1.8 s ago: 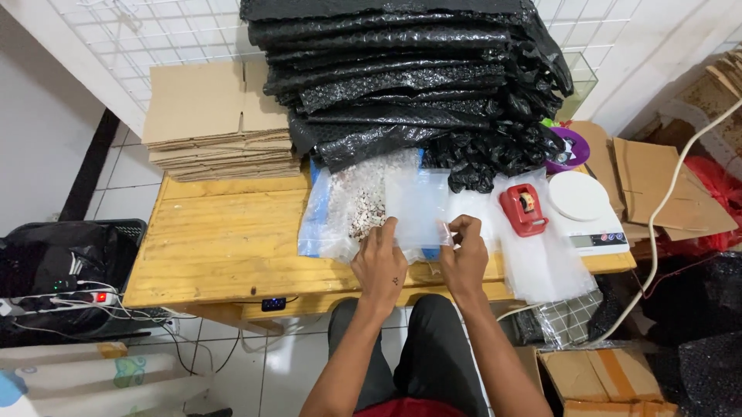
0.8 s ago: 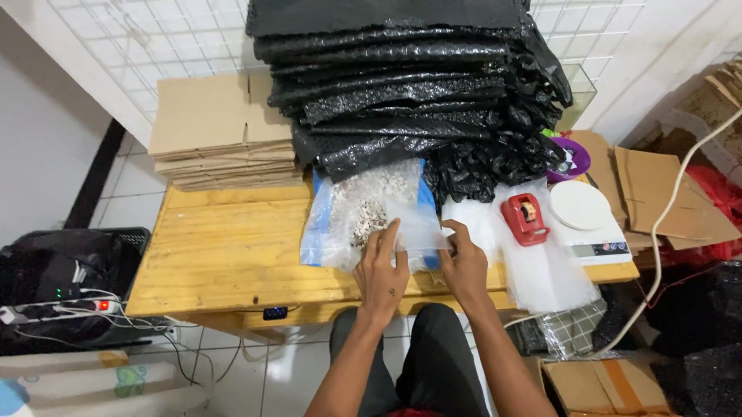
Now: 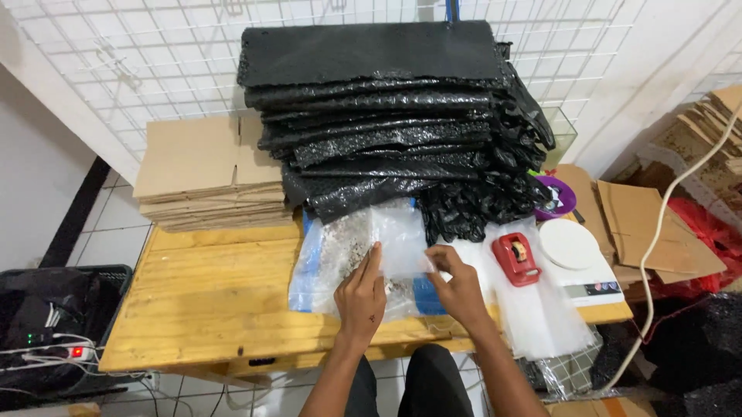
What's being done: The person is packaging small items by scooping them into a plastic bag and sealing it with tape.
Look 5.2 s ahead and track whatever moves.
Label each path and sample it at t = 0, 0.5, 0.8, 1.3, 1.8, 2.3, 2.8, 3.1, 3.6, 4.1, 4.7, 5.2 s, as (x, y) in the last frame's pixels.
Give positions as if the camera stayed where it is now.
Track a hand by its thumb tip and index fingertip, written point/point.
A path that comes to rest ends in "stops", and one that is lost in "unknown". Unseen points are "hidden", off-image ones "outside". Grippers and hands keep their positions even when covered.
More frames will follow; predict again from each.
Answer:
small clear plastic bag: (400, 241) (399, 257) (400, 257) (400, 260) (400, 260) (398, 258) (393, 262) (393, 262) (388, 255) (388, 260) (387, 274) (376, 272)
pale pink plastic scoop: hidden hidden hidden hidden hidden (434, 130) (463, 265) (456, 264) (455, 235) (425, 232) (395, 250) (386, 245)
left hand: (375, 269)/(380, 242) (378, 285)/(380, 262) (382, 285)/(384, 265) (378, 284)/(384, 266) (377, 287)/(383, 266) (379, 286)/(384, 267) (372, 282)/(377, 267) (371, 285)/(377, 267) (368, 278)/(371, 261) (367, 268)/(369, 250) (366, 279)/(372, 286) (356, 279)/(366, 260)
right hand: (428, 270)/(427, 256) (416, 115)/(418, 102) outside outside outside (450, 156)/(458, 153) (471, 261)/(467, 261) (467, 256)/(469, 248) (452, 256)/(454, 258) (417, 257)/(433, 226) (414, 276)/(404, 236) (393, 264)/(395, 243)

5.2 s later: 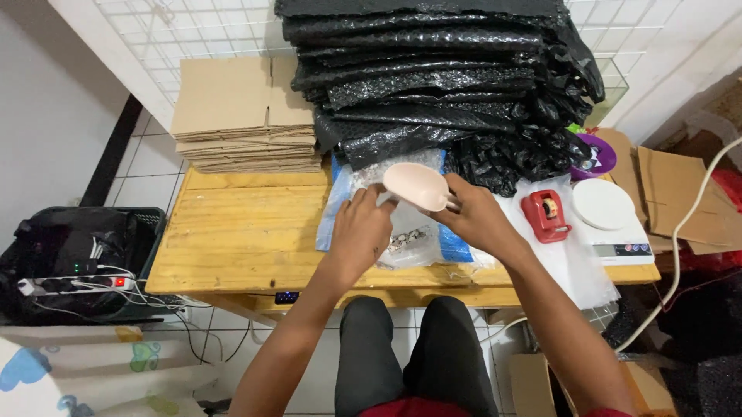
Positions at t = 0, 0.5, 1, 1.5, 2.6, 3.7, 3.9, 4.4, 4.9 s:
small clear plastic bag: (406, 215) (377, 192) (377, 199) (364, 184) (388, 188) (395, 200) (389, 191) stops
pale pink plastic scoop: (419, 188) (434, 223) (416, 227) (410, 216) (462, 189) (401, 177) (425, 171) (428, 230) (418, 227)
left hand: (385, 222)/(395, 206) (352, 199)/(365, 186) (354, 202)/(369, 198) (337, 190)/(349, 172) (373, 193)/(377, 184) (376, 191)/(382, 177) (368, 190)/(375, 174) (376, 186)/(375, 172) (376, 189)/(374, 171)
right hand: (425, 207)/(428, 186) (449, 241)/(445, 209) (414, 243)/(416, 214) (416, 235)/(423, 204) (473, 210)/(473, 175) (420, 188)/(404, 162) (442, 198)/(437, 152) (442, 246)/(437, 217) (423, 243)/(422, 215)

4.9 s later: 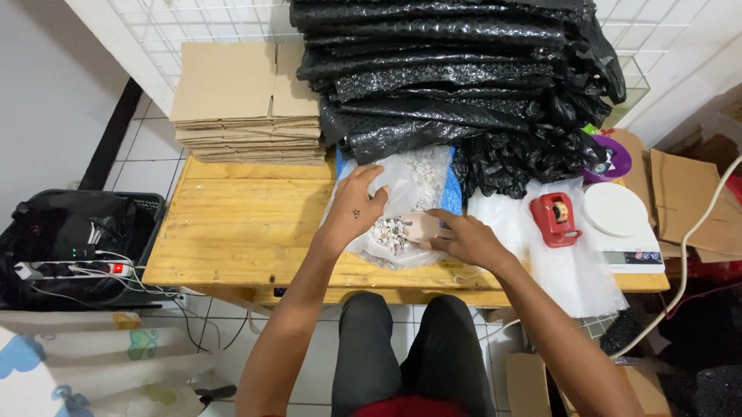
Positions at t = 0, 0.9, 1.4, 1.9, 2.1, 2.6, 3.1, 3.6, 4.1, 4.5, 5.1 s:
pale pink plastic scoop: (423, 227) (455, 186) (414, 178) (405, 160) (444, 174) (421, 227) (421, 230) (442, 218) (433, 174) (410, 176) (424, 179)
right hand: (427, 244)/(427, 214) (467, 213)/(461, 170) (431, 199)/(421, 159) (432, 185)/(415, 146) (456, 207)/(457, 162) (429, 245)/(427, 216) (420, 246)/(422, 217) (454, 237)/(450, 204) (448, 195)/(445, 156) (425, 193)/(418, 158) (440, 208)/(437, 166)

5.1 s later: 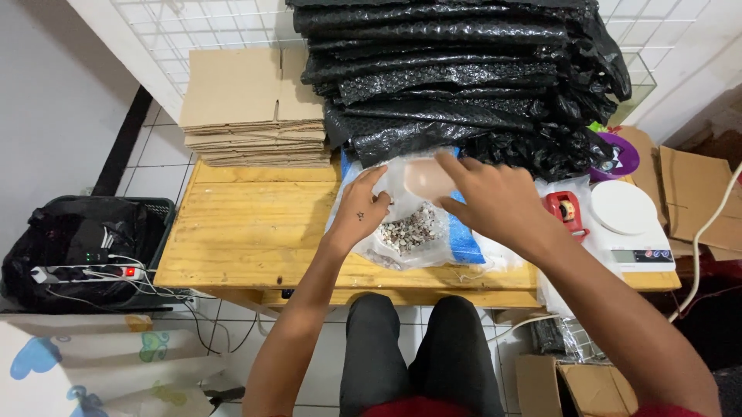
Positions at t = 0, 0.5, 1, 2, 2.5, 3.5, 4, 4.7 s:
pale pink plastic scoop: (429, 178) (436, 233) (424, 230) (442, 186) (417, 180) (405, 152) (410, 155) (456, 224)
left hand: (381, 192)/(384, 166) (382, 192)/(384, 166) (383, 191)/(384, 166) (387, 199)/(395, 171) (388, 196)/(394, 169) (386, 197)/(391, 169) (379, 189)/(398, 184) (384, 193)/(391, 175)
right hand: (445, 207)/(442, 165) (447, 250)/(445, 221) (426, 248)/(428, 220) (456, 208)/(453, 171) (435, 200)/(427, 164) (402, 183)/(423, 154) (430, 185)/(429, 157) (467, 238)/(466, 212)

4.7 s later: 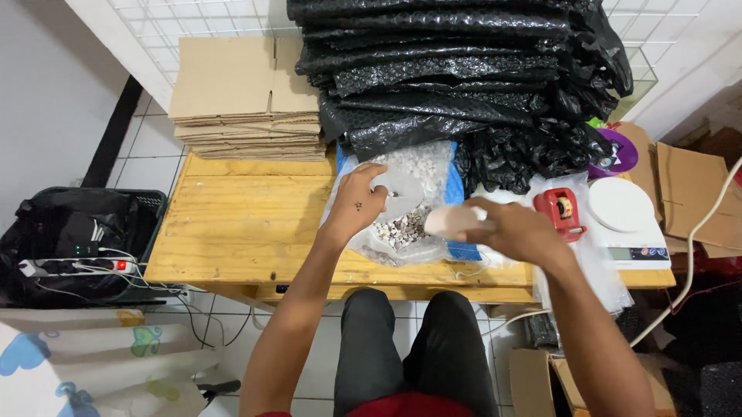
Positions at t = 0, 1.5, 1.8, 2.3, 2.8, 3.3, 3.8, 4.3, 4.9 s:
pale pink plastic scoop: (452, 221) (445, 201) (430, 178) (407, 178) (444, 198) (422, 230) (415, 231) (426, 232) (428, 184)
right hand: (463, 236)/(462, 209) (461, 218)/(452, 184) (442, 197)/(439, 161) (429, 195)/(416, 164) (465, 218)/(459, 178) (435, 244)/(429, 218) (419, 244)/(419, 218) (440, 245)/(433, 218) (443, 202)/(441, 167)

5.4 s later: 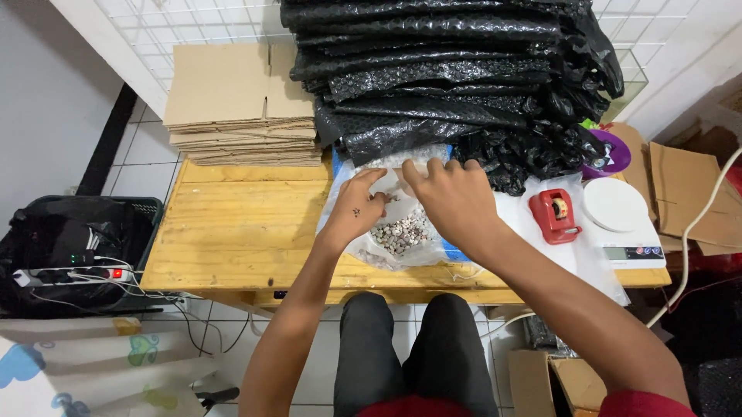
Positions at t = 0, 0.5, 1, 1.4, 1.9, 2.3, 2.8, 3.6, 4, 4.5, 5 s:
pale pink plastic scoop: (408, 181) (432, 219) (409, 235) (402, 236) (430, 226) (437, 193) (426, 181) (440, 219) (418, 232) (396, 239) (410, 237)
right hand: (428, 190)/(412, 166) (456, 232)/(442, 199) (418, 247)/(412, 222) (408, 248)/(403, 223) (442, 240)/(435, 212) (455, 212)/(447, 177) (443, 197)/(433, 165) (454, 235)/(451, 206) (430, 248)/(424, 220) (405, 251)/(402, 228) (419, 249)/(415, 225)

